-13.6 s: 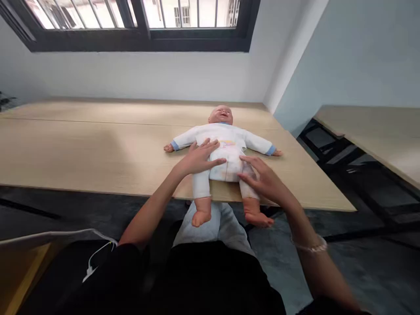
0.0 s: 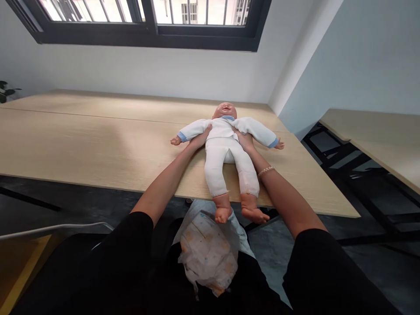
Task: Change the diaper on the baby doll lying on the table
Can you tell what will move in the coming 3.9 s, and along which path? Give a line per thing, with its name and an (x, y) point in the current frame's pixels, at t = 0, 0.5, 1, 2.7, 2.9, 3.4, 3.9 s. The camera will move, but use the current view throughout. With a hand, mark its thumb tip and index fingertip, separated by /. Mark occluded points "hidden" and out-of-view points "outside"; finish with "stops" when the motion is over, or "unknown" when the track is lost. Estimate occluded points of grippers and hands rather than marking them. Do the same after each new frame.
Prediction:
baby doll in white outfit: (223, 132) (223, 132) (228, 134) (232, 137) stops
white diaper with orange print: (208, 254) (208, 254) (208, 254) (227, 265) (234, 240) (240, 257) (223, 252)
left hand: (211, 124)/(205, 132) (211, 128)/(209, 136) (211, 136)/(210, 144) unknown

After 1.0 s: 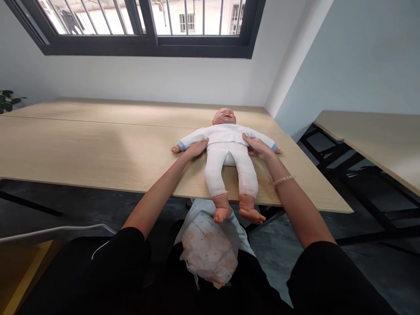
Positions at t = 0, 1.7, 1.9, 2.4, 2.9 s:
white diaper with orange print: (209, 249) (227, 257) (232, 235) (239, 250) (222, 246)
right hand: (240, 134)/(240, 141) (248, 290)/(244, 221) (249, 235)/(261, 204) (273, 218)/(274, 223) (265, 221)/(260, 214)

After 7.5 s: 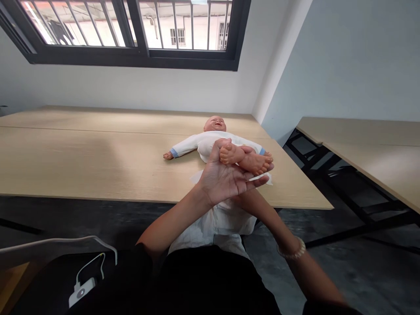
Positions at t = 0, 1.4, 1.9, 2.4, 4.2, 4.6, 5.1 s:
white diaper with orange print: hidden hidden hidden hidden (225, 191) (224, 191) (224, 168)
left hand: (230, 139)/(250, 151) (230, 142)/(257, 155) (227, 190)/(240, 194) (217, 200)/(231, 202) (201, 204)/(203, 209) (200, 201)/(205, 210) (210, 206)/(213, 219)

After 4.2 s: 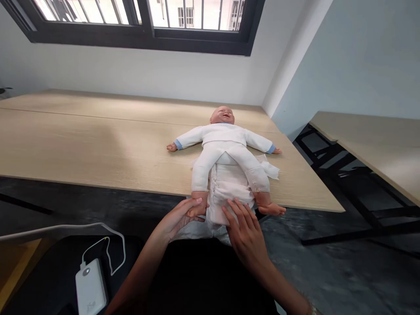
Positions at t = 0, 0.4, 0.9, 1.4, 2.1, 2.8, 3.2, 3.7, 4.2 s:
white diaper with orange print: (229, 186) (229, 187) (229, 162) (231, 162) (232, 167) (232, 169) (231, 168) (232, 169) (234, 166)
left hand: (203, 199)/(205, 204) (202, 196)/(207, 205) (213, 201)/(215, 214) (229, 187)/(213, 198) (254, 164)/(254, 158) (251, 159)/(249, 160) (250, 163)/(249, 161) (251, 164)/(249, 163) (271, 146)/(251, 145)
right hand: (232, 223)/(221, 207) (244, 215)/(228, 204) (231, 132)/(229, 137) (227, 136)/(226, 137) (252, 141)/(251, 144) (245, 160)/(243, 159) (250, 159)/(245, 156) (269, 160)/(269, 158) (259, 143)/(262, 143)

